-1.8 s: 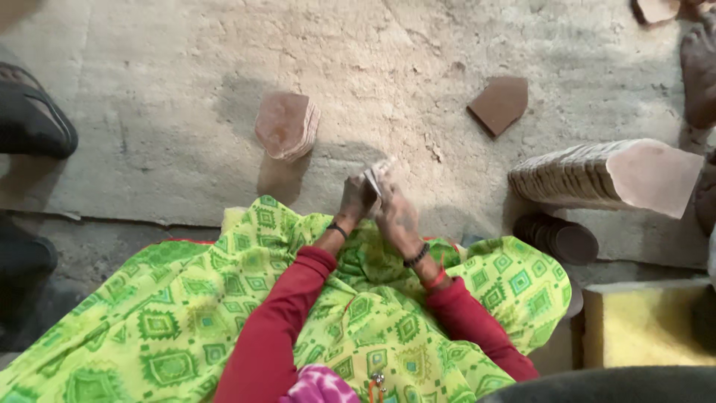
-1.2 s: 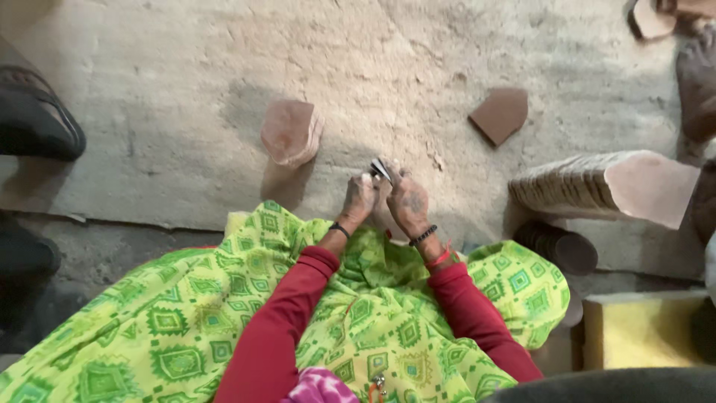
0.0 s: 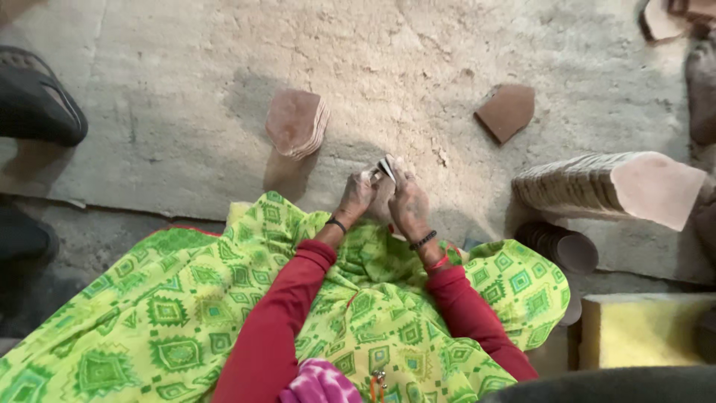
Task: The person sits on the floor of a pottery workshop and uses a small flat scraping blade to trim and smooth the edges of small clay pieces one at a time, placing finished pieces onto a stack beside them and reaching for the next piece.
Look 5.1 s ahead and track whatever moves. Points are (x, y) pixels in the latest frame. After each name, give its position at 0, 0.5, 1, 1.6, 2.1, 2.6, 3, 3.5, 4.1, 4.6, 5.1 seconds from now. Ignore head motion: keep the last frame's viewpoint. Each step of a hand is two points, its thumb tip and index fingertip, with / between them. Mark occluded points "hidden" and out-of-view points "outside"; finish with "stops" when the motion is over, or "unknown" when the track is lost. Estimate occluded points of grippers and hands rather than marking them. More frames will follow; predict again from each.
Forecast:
small flat metal scraping blade: (387, 169) (384, 171) (383, 175) (385, 174) (387, 167) (395, 172) (402, 167) (401, 172) (397, 166) (409, 161) (413, 173)
flat shield-shaped clay piece: (380, 194) (380, 190) (380, 199) (380, 199) (379, 191) (381, 190) (381, 181) (376, 184) (373, 181) (377, 178) (375, 184)
left hand: (378, 179)/(381, 173) (378, 178)/(384, 168) (382, 180)/(384, 173) (376, 183)/(383, 173) (376, 180)/(385, 171) (372, 185)/(382, 172) (371, 186)/(380, 172) (362, 189)/(377, 175) (371, 189)/(374, 177) stops
right hand: (393, 198)/(385, 169) (395, 191)/(389, 174) (405, 184)/(397, 158) (396, 192)/(395, 159) (399, 181)/(398, 156) (408, 183)/(407, 156) (406, 183)/(403, 165) (398, 188)/(400, 170) (399, 191)/(398, 161) (405, 183)/(401, 185) (413, 171)/(408, 175)

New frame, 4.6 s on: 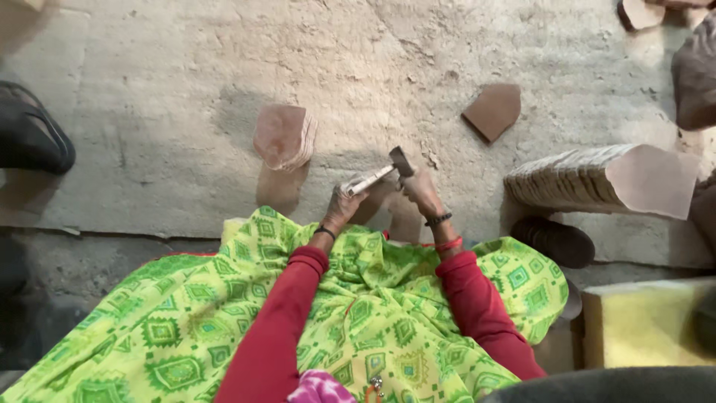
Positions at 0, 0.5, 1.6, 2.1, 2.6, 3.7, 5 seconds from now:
small flat metal scraping blade: (402, 163) (406, 175) (396, 164) (423, 170) (398, 156) (416, 168) (412, 167)
flat shield-shaped clay piece: (371, 182) (370, 189) (365, 188) (369, 182) (371, 187) (376, 186) (391, 188)
left hand: (367, 191)/(368, 180) (365, 193)/(369, 183) (361, 198)/(367, 184) (363, 191)/(370, 178) (364, 194)/(371, 181) (363, 187)/(376, 176) (380, 175)/(391, 169)
right hand: (400, 185)/(396, 188) (406, 174)/(402, 178) (396, 173)/(395, 170) (416, 177)/(419, 172) (398, 170)/(399, 172) (414, 179)/(415, 167) (416, 170)/(426, 157)

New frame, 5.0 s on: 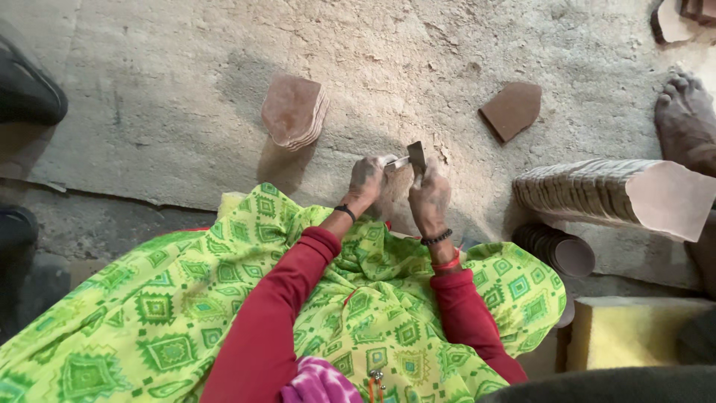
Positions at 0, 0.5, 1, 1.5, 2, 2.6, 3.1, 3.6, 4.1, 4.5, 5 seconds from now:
small flat metal scraping blade: (417, 159) (413, 160) (406, 157) (419, 157) (406, 150) (416, 147) (403, 151) (420, 149) (370, 166) (388, 155) (389, 153)
flat shield-shaped clay piece: (393, 178) (392, 175) (383, 179) (385, 166) (376, 169) (383, 169) (383, 176) (377, 163) (361, 176) (375, 166) (378, 165)
left hand: (384, 163)/(396, 158) (381, 156)/(391, 153) (371, 163)/(381, 158) (367, 164)/(368, 159) (366, 172)/(374, 162) (372, 164)/(386, 153) (378, 167)/(389, 158) (367, 167)/(378, 157) (362, 174)/(357, 173) (362, 166)/(360, 163) (363, 169)/(365, 167)
right hand: (421, 162)/(433, 150) (424, 167)/(425, 168) (410, 167)/(417, 159) (417, 155)/(412, 162) (408, 161)/(402, 167) (415, 154)/(413, 156) (389, 167)/(393, 171) (414, 160)/(412, 157) (377, 180)/(385, 149) (377, 171)/(380, 155) (387, 174)/(379, 169)

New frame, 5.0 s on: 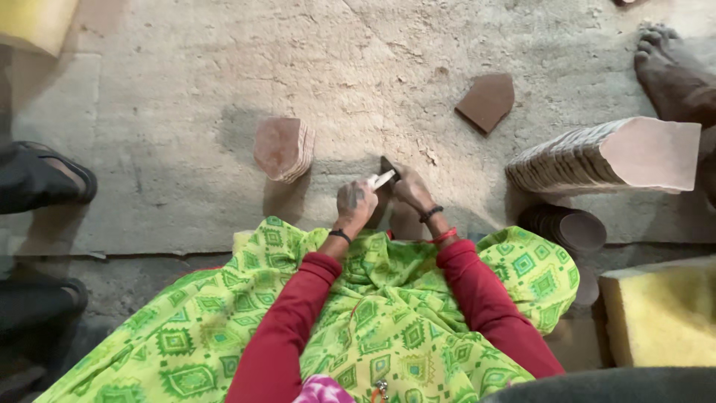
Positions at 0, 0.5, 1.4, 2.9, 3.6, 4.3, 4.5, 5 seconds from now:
small flat metal scraping blade: (389, 167) (396, 169) (387, 160) (386, 169) (373, 172) (394, 170) (392, 162) (410, 162)
flat shield-shaped clay piece: (381, 180) (381, 186) (381, 183) (379, 189) (373, 198) (381, 192) (383, 194) (385, 182)
left hand: (368, 187)/(370, 185) (372, 186)/(374, 183) (369, 187)/(373, 184) (386, 185)/(389, 178) (375, 187)/(378, 183) (382, 189)/(387, 179) (380, 186)/(388, 178) (381, 183)/(391, 168)
right hand: (391, 187)/(383, 184) (398, 176)/(400, 174) (394, 173)/(390, 177) (405, 186)/(403, 159) (390, 188)/(382, 167) (400, 180)/(408, 162) (398, 181)/(400, 160) (413, 177)/(413, 169)

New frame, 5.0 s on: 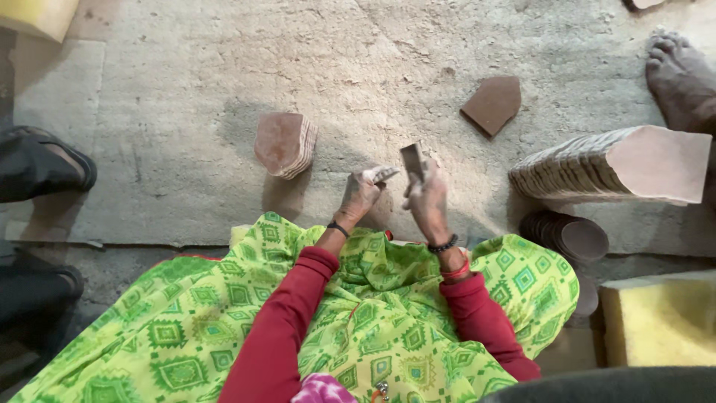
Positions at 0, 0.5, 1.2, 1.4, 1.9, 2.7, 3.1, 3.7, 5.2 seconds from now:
small flat metal scraping blade: (413, 162) (410, 160) (407, 165) (407, 169) (399, 174) (389, 168) (390, 167) (403, 162) (405, 152)
flat shield-shaped clay piece: (386, 181) (389, 181) (400, 189) (399, 186) (392, 189) (386, 195) (384, 188) (394, 188) (362, 169)
left hand: (382, 183)/(393, 168) (387, 183)/(392, 168) (393, 180)/(399, 176) (393, 180)/(400, 173) (390, 181)/(396, 174) (387, 182)/(392, 174) (386, 188)/(391, 176) (392, 182)/(399, 175) (350, 169)/(352, 162)
right hand: (415, 178)/(416, 170) (412, 175)/(413, 165) (415, 177)/(418, 172) (414, 180)/(417, 166) (411, 186)/(414, 176) (409, 187)/(403, 154) (399, 182)/(392, 164) (406, 182)/(405, 159) (402, 178)/(408, 148)

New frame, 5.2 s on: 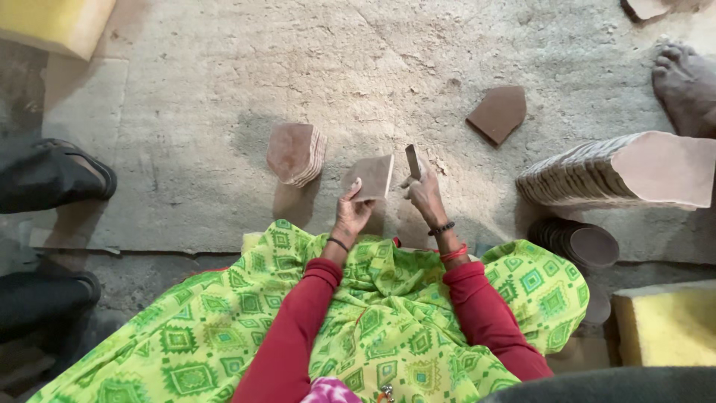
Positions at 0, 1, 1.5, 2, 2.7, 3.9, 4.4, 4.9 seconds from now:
small flat metal scraping blade: (413, 161) (410, 159) (403, 162) (402, 162) (399, 166) (398, 165) (399, 165) (387, 175)
flat shield-shaped clay piece: (370, 178) (320, 118) (284, 144) (287, 144) (291, 144) (289, 144) (285, 145) (279, 162)
left hand: (358, 179)/(361, 171) (305, 137)/(319, 127) (288, 154)/(304, 146) (294, 144)/(283, 145) (312, 152)/(264, 122) (309, 154)/(270, 123) (313, 154)/(267, 123) (456, 144)/(453, 117)
right hand: (410, 187)/(416, 158) (409, 167)/(406, 155) (405, 171)/(402, 158) (401, 173)/(402, 157) (397, 173)/(403, 157) (397, 175)/(402, 158) (396, 172)/(402, 155) (397, 197)/(400, 180)

